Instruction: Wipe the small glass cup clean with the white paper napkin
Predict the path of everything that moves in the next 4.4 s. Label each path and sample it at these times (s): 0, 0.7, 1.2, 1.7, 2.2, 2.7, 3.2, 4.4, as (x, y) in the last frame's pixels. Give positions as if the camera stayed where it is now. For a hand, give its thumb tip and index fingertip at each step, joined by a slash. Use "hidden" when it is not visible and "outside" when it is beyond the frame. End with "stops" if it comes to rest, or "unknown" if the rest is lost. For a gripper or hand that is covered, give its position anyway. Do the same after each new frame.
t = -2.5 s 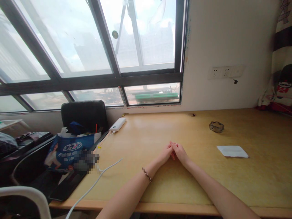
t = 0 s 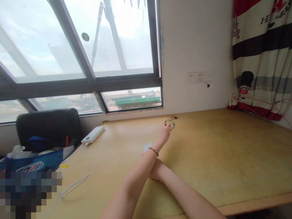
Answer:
small glass cup: (170, 125) (117, 134) stops
white paper napkin: (147, 148) (144, 152) (144, 152) (144, 152) (143, 154) (129, 157) (111, 160) (103, 160)
left hand: (171, 129)/(171, 128) (120, 139)/(120, 136) (120, 140)/(120, 137) (119, 140)/(121, 137) (137, 145)/(140, 140) (138, 157)/(133, 149) (114, 158)/(108, 156) (155, 146)/(155, 156)
right hand: (143, 162)/(145, 173) (141, 170)/(139, 161) (141, 170)/(139, 160) (141, 171)/(140, 160) (142, 166)/(142, 156) (163, 141)/(161, 144) (163, 142)/(161, 146) (156, 146)/(155, 160)

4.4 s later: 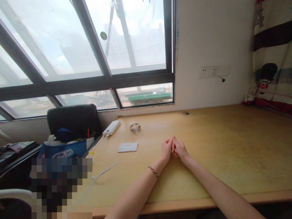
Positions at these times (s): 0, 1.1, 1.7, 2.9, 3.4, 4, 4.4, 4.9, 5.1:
white paper napkin: (128, 147) (128, 147) (128, 147) (128, 147) (128, 147) (169, 140) stops
left hand: (174, 137)/(174, 146) (172, 139)/(173, 150) (171, 139)/(172, 151) (172, 140)/(174, 149) (156, 134)/(153, 131) (168, 145)/(169, 140) (166, 143)/(168, 145) (165, 137)/(167, 138) (163, 136)/(165, 137)
right hand: (175, 137)/(174, 150) (171, 139)/(172, 153) (171, 139)/(172, 153) (173, 140)/(172, 147) (175, 138)/(175, 144) (177, 138)/(176, 139) (177, 139)/(175, 138) (176, 135)/(174, 137) (178, 133)/(173, 136)

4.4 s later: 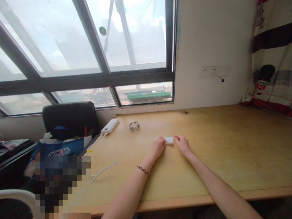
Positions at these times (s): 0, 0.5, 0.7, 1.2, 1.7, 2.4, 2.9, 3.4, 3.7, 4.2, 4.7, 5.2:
small glass cup: (134, 127) (134, 127) (134, 127) (134, 127) (134, 127) (134, 126) (147, 123) (175, 132) (170, 136) (167, 134) (171, 138) (172, 139)
white paper napkin: (168, 141) (172, 139) (170, 139) (172, 138) (169, 146) (171, 144) (171, 137) (179, 131) (176, 134) (172, 142) (176, 133) (175, 139)
left hand: (165, 142)/(167, 144) (164, 136)/(166, 137) (162, 135)/(164, 136) (166, 138)/(164, 134) (164, 141)/(165, 137) (139, 130)/(137, 126) (150, 131)/(151, 128) (171, 140)/(170, 131) (175, 145)/(165, 129) (171, 141)/(162, 130) (176, 147)/(167, 133) (178, 149)/(171, 132)
right hand: (176, 138)/(174, 137) (175, 135)/(173, 136) (177, 133)/(172, 135) (176, 137)/(176, 134) (172, 143)/(169, 144) (173, 142)/(171, 142) (175, 134)/(174, 135) (177, 132)/(175, 131) (175, 133)/(173, 134) (172, 137)/(170, 138) (177, 135)/(174, 132) (175, 137)/(175, 140)

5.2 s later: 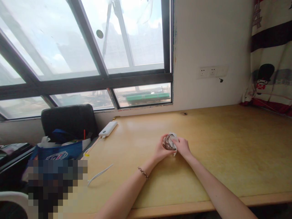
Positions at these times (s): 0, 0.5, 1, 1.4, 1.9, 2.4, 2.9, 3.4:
white paper napkin: (173, 142) (170, 150) (173, 147) (173, 150) (173, 148) (171, 151) (173, 148) (171, 150)
left hand: (175, 152)/(169, 135) (165, 138)/(171, 140) (169, 139)/(170, 139) (169, 143)/(169, 143) (172, 145)/(172, 141) (169, 144)/(169, 147) (167, 143)/(171, 148) (166, 143)/(168, 147)
right hand: (173, 139)/(173, 142) (169, 142)/(168, 144) (174, 141)/(173, 144) (172, 142)/(172, 146) (173, 140)/(172, 145) (171, 142)/(170, 147) (172, 141)/(172, 143) (170, 141)/(172, 147)

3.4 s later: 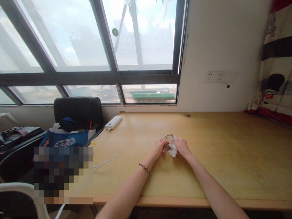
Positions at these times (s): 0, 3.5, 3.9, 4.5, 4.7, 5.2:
white paper napkin: (172, 148) (182, 152) (181, 151) (175, 141) (177, 145) (176, 149)

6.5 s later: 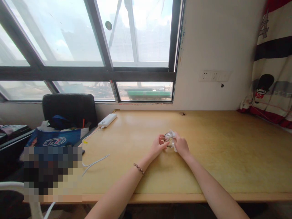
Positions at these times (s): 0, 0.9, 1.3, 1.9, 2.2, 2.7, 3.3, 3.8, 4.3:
small glass cup: (170, 139) (169, 139) (168, 137) (171, 139) (166, 136) (163, 134) (167, 134) (168, 136) (172, 135)
left hand: (170, 143)/(167, 138) (171, 145)/(169, 140) (170, 145)/(166, 136) (169, 142)/(172, 139) (163, 136)/(166, 135) (162, 135)/(163, 134) (170, 143)/(172, 136) (171, 145)/(172, 138) unknown
right hand: (174, 137)/(173, 135) (176, 137)/(174, 133) (169, 138)/(167, 140) (175, 139)/(173, 132) (175, 139)/(171, 130) (173, 133)/(169, 133) (174, 135)/(171, 133) (175, 133)/(169, 134) (177, 133)/(176, 134)

